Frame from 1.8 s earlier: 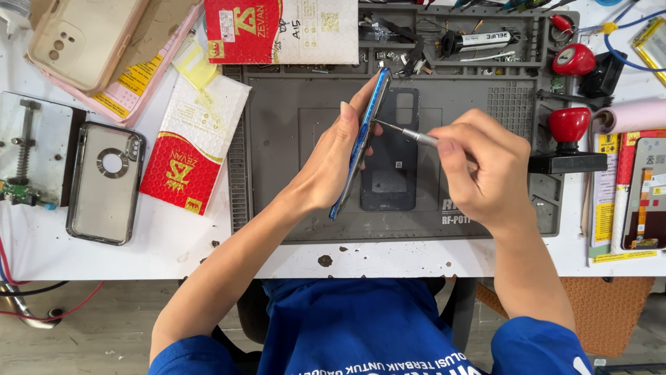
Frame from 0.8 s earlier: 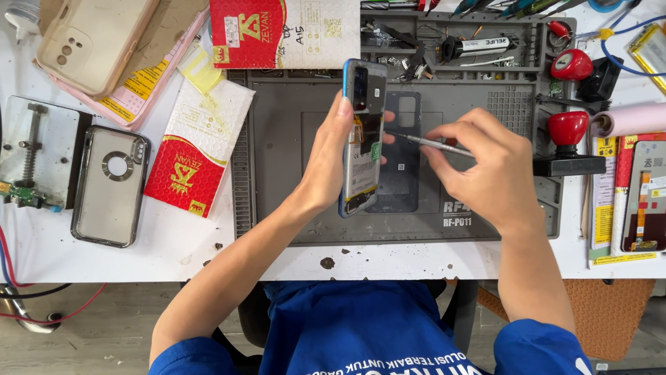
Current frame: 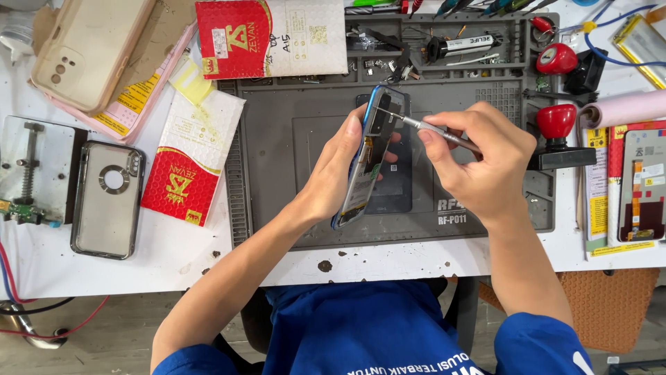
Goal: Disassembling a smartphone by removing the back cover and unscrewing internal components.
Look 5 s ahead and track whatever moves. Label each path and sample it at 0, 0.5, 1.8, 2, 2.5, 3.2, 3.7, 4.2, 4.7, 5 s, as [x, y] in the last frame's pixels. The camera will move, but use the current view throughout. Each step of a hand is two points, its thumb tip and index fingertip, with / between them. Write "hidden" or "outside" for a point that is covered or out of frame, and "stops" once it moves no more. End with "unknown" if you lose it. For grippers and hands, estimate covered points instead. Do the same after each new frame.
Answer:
blue smartphone with exposed internals: [368, 156] [361, 159] [353, 158] [354, 159] [355, 157] [357, 141] [360, 143] [363, 146] [365, 150] [370, 159]
silver precision screwdriver: [431, 129] [433, 131] [431, 133] [431, 133] [442, 134] [443, 154] [446, 154] [443, 158] [463, 132] [459, 136]
left hand: [352, 119]/[384, 105] [359, 122]/[385, 105] [358, 120]/[379, 103] [359, 123]/[381, 104] [355, 117]/[385, 115] [331, 100]/[384, 110] [338, 104]/[390, 119] [345, 108]/[389, 118] [354, 113]/[387, 126] [367, 123]/[392, 136]
right hand: [423, 127]/[430, 122] [434, 126]/[435, 131] [414, 151]/[451, 117] [446, 127]/[437, 134] [432, 133]/[440, 127] [430, 146]/[434, 147] [436, 147]/[437, 149] [434, 152]/[435, 154] [458, 131]/[464, 126] [450, 130]/[454, 125]

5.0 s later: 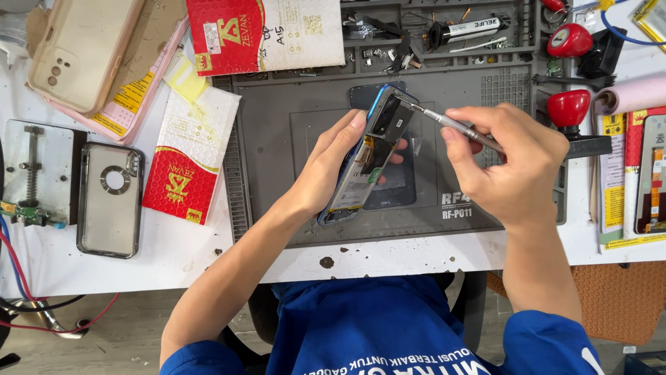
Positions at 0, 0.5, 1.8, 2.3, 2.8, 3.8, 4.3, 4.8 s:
blue smartphone with exposed internals: [367, 154] [367, 157] [359, 160] [358, 159] [363, 162] [375, 163] [374, 165] [353, 154]
silver precision screwdriver: [460, 128] [459, 125] [458, 128] [471, 125] [495, 102] [469, 103] [465, 108] [477, 164]
left hand: [362, 117]/[390, 130] [369, 124]/[391, 133] [372, 129]/[388, 90] [364, 122]/[385, 105] [373, 129]/[396, 123] [400, 157]/[388, 115] [394, 155]/[382, 115] [392, 156]/[362, 110]
right hand: [450, 123]/[454, 117] [458, 121]/[457, 119] [437, 138]/[475, 119] [457, 118]/[477, 122] [488, 114]/[482, 112] [425, 120]/[423, 121] [434, 112]/[432, 113] [465, 145]/[417, 125]

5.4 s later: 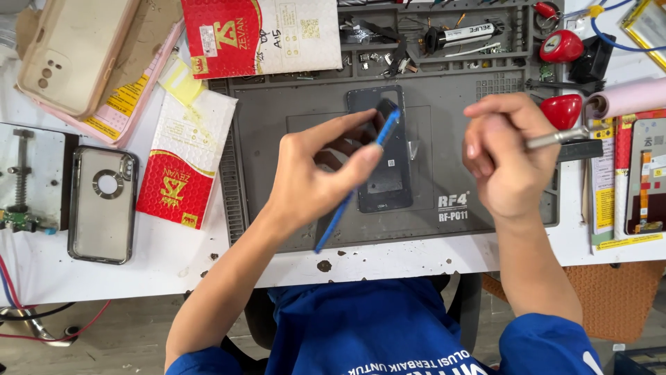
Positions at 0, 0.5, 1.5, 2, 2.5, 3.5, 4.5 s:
blue smartphone with exposed internals: [357, 177] [354, 191] [350, 192] [351, 190] [337, 161] [344, 158] [346, 159]
silver precision screwdriver: [552, 139] [482, 183] [423, 182] [412, 176] [428, 156] [423, 123] [430, 120]
left hand: [376, 150]/[376, 116] [381, 152]/[397, 151] [382, 154]/[393, 157] [382, 161]/[383, 139] [347, 121]/[377, 130] [349, 121]/[376, 122] [351, 117]/[375, 129]
right hand: [484, 119]/[472, 116] [430, 130]/[429, 125] [419, 135]/[419, 131] [407, 121]/[414, 127] [409, 123]/[418, 129] [421, 112]/[419, 112] [420, 113]/[425, 114]

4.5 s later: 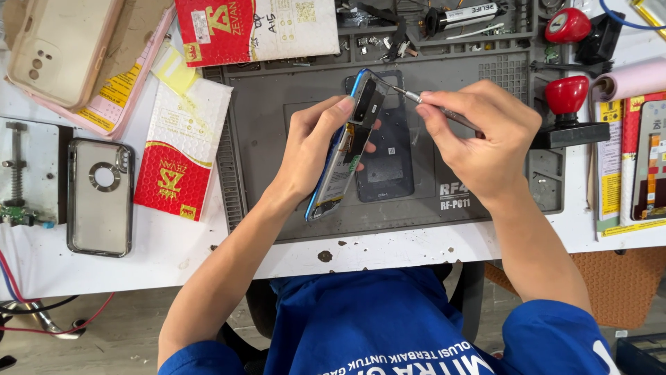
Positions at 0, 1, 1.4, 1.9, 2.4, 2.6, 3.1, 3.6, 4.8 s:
blue smartphone with exposed internals: [344, 146] [348, 148] [350, 148] [352, 149] [348, 145] [345, 143] [348, 137] [351, 134] [358, 145]
silver precision screwdriver: [431, 104] [433, 109] [444, 110] [442, 110] [443, 111] [458, 109] [437, 136] [434, 138] [444, 117]
left hand: [349, 101]/[375, 114] [361, 109]/[380, 108] [365, 113]/[380, 99] [365, 113]/[379, 101] [356, 107]/[380, 103] [348, 104]/[376, 104] [336, 97]/[370, 103] [342, 94]/[381, 108] [370, 117]/[381, 96]
right hand: [421, 97]/[426, 98] [440, 100]/[444, 116] [442, 119]/[461, 95] [448, 111]/[464, 104] [433, 106]/[451, 107] [445, 105]/[464, 107] [423, 130]/[433, 129] [420, 133]/[429, 131] [458, 103]/[471, 142]

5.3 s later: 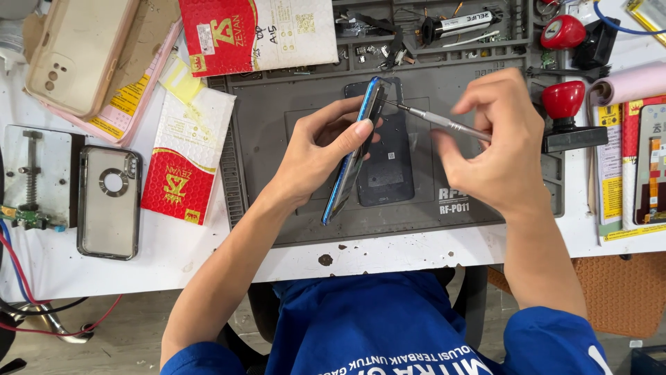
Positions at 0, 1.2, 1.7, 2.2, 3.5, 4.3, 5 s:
left hand: [369, 125]/[377, 104] [350, 111]/[376, 113] [379, 138]/[378, 104] [376, 137]/[373, 101] [356, 113]/[374, 111] [361, 118]/[373, 111] [367, 121]/[373, 106]
right hand: [446, 123]/[460, 113] [436, 109]/[445, 117] [439, 111]/[459, 110] [434, 129]/[463, 103] [425, 109]/[437, 106] [431, 102]/[433, 113] [437, 114]/[485, 43]

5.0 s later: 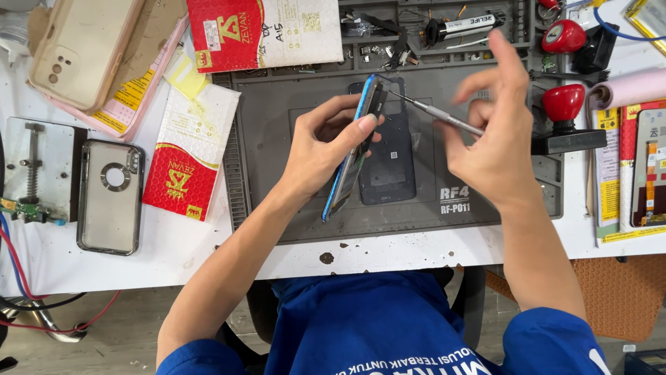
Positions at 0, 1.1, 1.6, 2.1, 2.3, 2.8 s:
silver precision screwdriver: [439, 115] [443, 117] [441, 116] [443, 118] [438, 115] [470, 98]
right hand: [442, 115]/[492, 46] [426, 129]/[455, 93] [437, 111]/[442, 120] [420, 129]/[451, 97] [438, 102]/[447, 122] [445, 99]/[454, 88]

